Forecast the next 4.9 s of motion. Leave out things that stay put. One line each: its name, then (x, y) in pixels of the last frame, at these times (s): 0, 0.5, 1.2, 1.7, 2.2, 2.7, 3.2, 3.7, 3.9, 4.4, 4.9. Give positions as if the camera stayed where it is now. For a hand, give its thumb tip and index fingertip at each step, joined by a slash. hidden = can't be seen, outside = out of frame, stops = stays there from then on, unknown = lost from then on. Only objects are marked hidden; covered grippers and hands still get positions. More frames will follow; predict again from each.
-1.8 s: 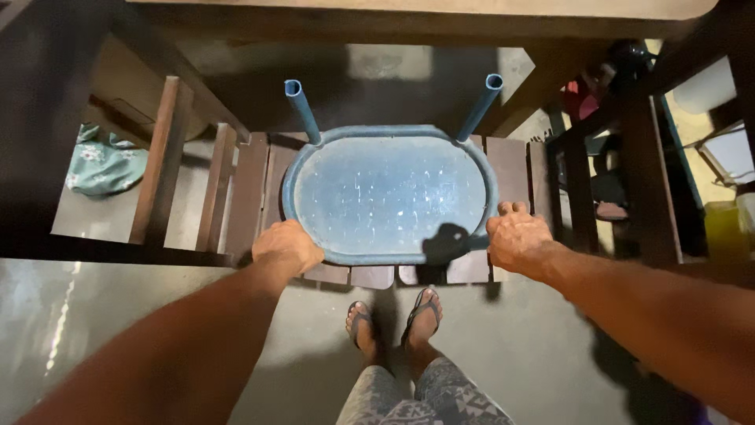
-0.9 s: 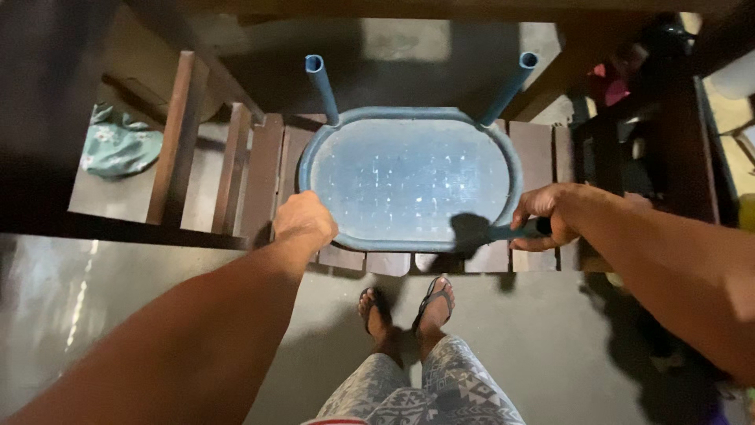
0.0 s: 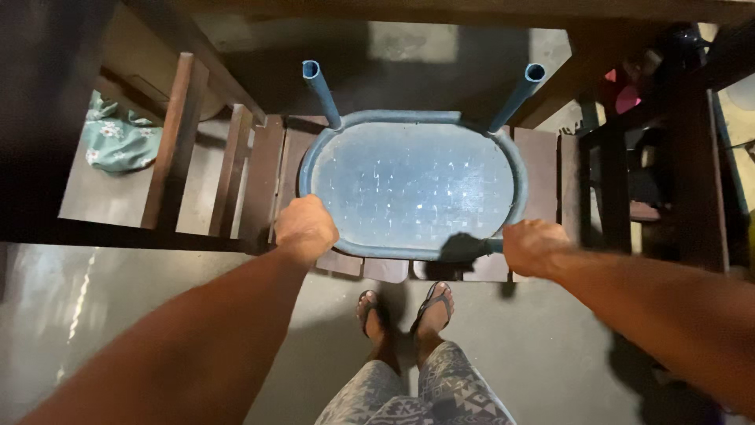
blue plastic tube: (514, 247) (524, 247) (519, 257) (523, 246) (529, 248) (516, 256) (527, 256) (582, 245) (591, 245) (416, 221) (379, 142)
left hand: (320, 233)/(314, 226) (320, 231)/(313, 221) (322, 224)/(315, 211) (323, 228)/(316, 216) (324, 228)/(318, 218) (327, 224)/(318, 214) (330, 220)/(319, 210) (331, 227)/(314, 218) (340, 222)/(311, 216) (398, 99)/(406, 136) (268, 6)/(311, 51)
right hand: (519, 253)/(517, 248) (525, 262)/(522, 261) (514, 275)/(518, 269) (509, 244)/(507, 259) (514, 263)/(520, 261) (524, 275)/(525, 276) (519, 265)/(524, 265) (569, 255)/(574, 269) (585, 270)/(573, 270) (427, 277)/(431, 253) (417, 195)/(429, 180)

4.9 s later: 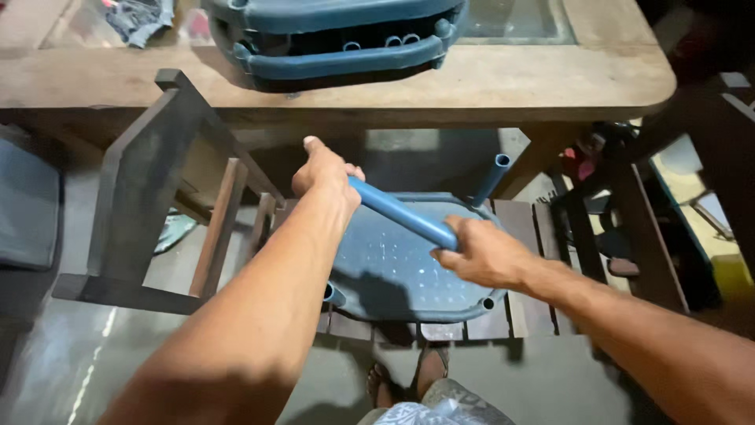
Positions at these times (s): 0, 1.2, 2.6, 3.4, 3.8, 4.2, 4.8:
blue plastic tube: (403, 215) (391, 138) (503, 39) (473, 64) stops
blue plastic tube: (334, 294) (334, 294) hidden (336, 285) (314, 305) (320, 304) (313, 309)
left hand: (308, 131)/(339, 157) (386, 155)/(391, 148) (348, 257)/(339, 262) (334, 303)/(324, 287) (323, 324)/(327, 319) (332, 319)/(337, 314) (332, 326)/(328, 320)
right hand: (429, 251)/(436, 239) (427, 205)/(433, 189) (483, 81)/(498, 78) (477, 151)/(501, 128) (395, 321)/(400, 301) (379, 351)/(386, 318) (382, 355)/(382, 319)

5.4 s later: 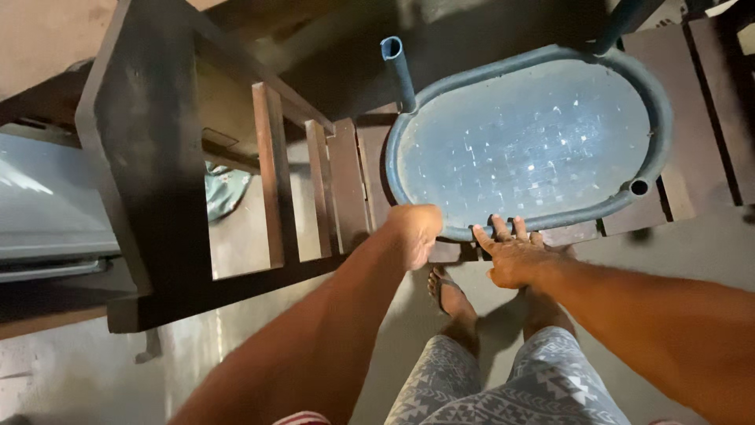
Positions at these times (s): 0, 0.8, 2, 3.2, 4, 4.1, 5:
blue plastic tube: (419, 230) (409, 197) (681, 13) outside stops
blue plastic tube: (399, 74) (399, 74) (399, 74) (399, 74) (382, 77) (382, 80) (398, 71)
blue plastic tube: (622, 21) (622, 21) (622, 21) (622, 21) (622, 21) (622, 21) outside
left hand: (430, 225)/(431, 234) (408, 213)/(398, 246) (558, 201)/(530, 228) (466, 218)/(449, 241) (392, 83)/(381, 45) (389, 80)/(377, 65) (401, 70)/(393, 59)
right hand: (491, 274)/(475, 227) (463, 243)/(484, 207) (668, 3)/(628, 51) outside (666, 42)/(692, 19) (628, 95)/(645, 70) outside

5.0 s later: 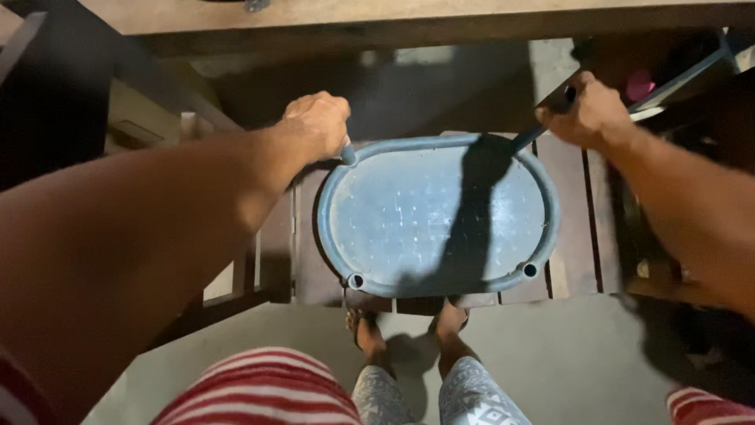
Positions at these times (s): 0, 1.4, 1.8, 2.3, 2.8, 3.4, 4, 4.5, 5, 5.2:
blue plastic tube: (343, 139) (393, 175) (442, 241) (443, 200) (339, 235) (586, 65) outside outside stops
blue plastic tube: (544, 119) (530, 134) (530, 134) (530, 134) (530, 134) (530, 134) (530, 134) (530, 134) (544, 134) (536, 137)
left hand: (342, 147)/(337, 134) (358, 191)/(372, 206) (411, 285)/(422, 269) (405, 229)/(392, 252) (315, 72)/(332, 125) (483, 180)/(454, 216) (425, 242)/(407, 252) (449, 207)/(429, 213) (449, 227)/(428, 206) (458, 225)/(435, 199)
right hand: (541, 113)/(584, 88) (457, 167)/(503, 173) (504, 131)/(492, 148) (425, 217)/(427, 224) (378, 255)/(352, 267) (529, 172)/(538, 181) outside (625, 7)/(633, 22) (520, 97)/(563, 135) (515, 115)/(553, 145)

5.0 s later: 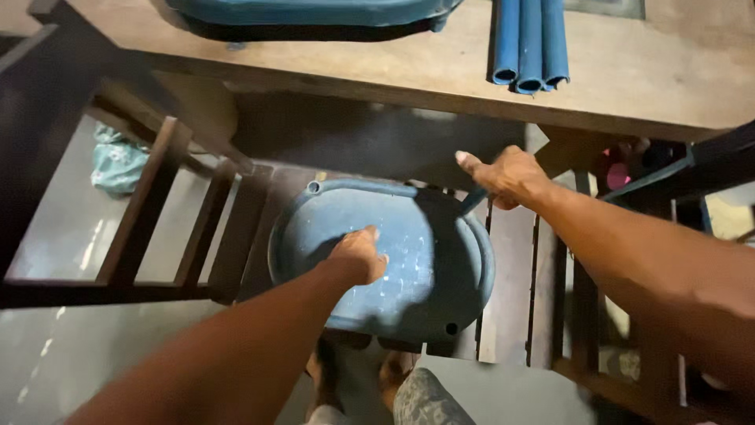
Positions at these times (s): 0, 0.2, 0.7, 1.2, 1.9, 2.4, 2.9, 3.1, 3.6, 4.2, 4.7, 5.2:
blue plastic tube: (481, 192) (475, 194) (478, 193) (483, 190) (480, 189) (480, 191) (480, 188) (485, 188) (511, 181) (438, 240) (424, 188) (604, 23)
left hand: (383, 259)/(371, 236) (394, 259)/(381, 231) (362, 268)/(360, 246) (359, 270)/(365, 236) (376, 281)/(368, 234) (373, 277)/(368, 233) (369, 275)/(368, 232) (376, 276)/(367, 236) (384, 200)/(391, 226) (365, 42)/(360, 101) (408, 112)/(408, 155) (330, 250)/(330, 261)
right hand: (459, 155)/(493, 197) (454, 170)/(484, 203) (473, 173)/(492, 193) (474, 179)/(494, 167) (494, 193)/(493, 179) (495, 185)/(491, 182) (511, 165)/(513, 148) (502, 184)/(505, 177) (567, 203)/(559, 204) (416, 247)/(417, 245) (438, 242)/(453, 231) (584, 64)/(585, 81)

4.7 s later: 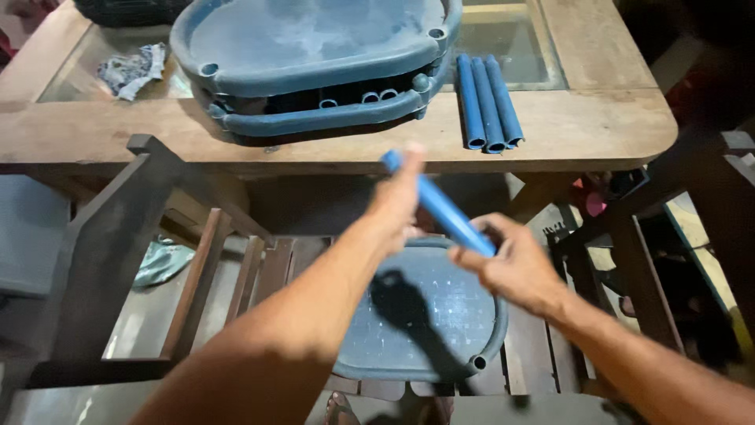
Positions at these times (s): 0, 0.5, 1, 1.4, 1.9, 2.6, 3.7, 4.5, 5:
blue oval plastic tray: (410, 309) (410, 309) (410, 309) (410, 309) (406, 298) (393, 288) (373, 291) (378, 275) (381, 283)
blue plastic tube: (441, 207) (539, 82) (505, 98) (510, 122) stops
left hand: (413, 161)/(418, 192) (362, 284)/(362, 294) (324, 342)/(324, 358) (317, 352)/(311, 374) (306, 349)/(295, 361) (282, 275)/(293, 286) (243, 230)/(262, 246) (249, 303)/(271, 300) (249, 321)/(272, 317)
right hand: (455, 252)/(465, 243) (534, 109)/(539, 120) (522, 111)/(528, 115) (554, 124)/(551, 141) (518, 312)/(522, 316) (504, 284)/(503, 291) (527, 283)/(513, 294) (551, 327)/(541, 313) (548, 346)/(540, 334)

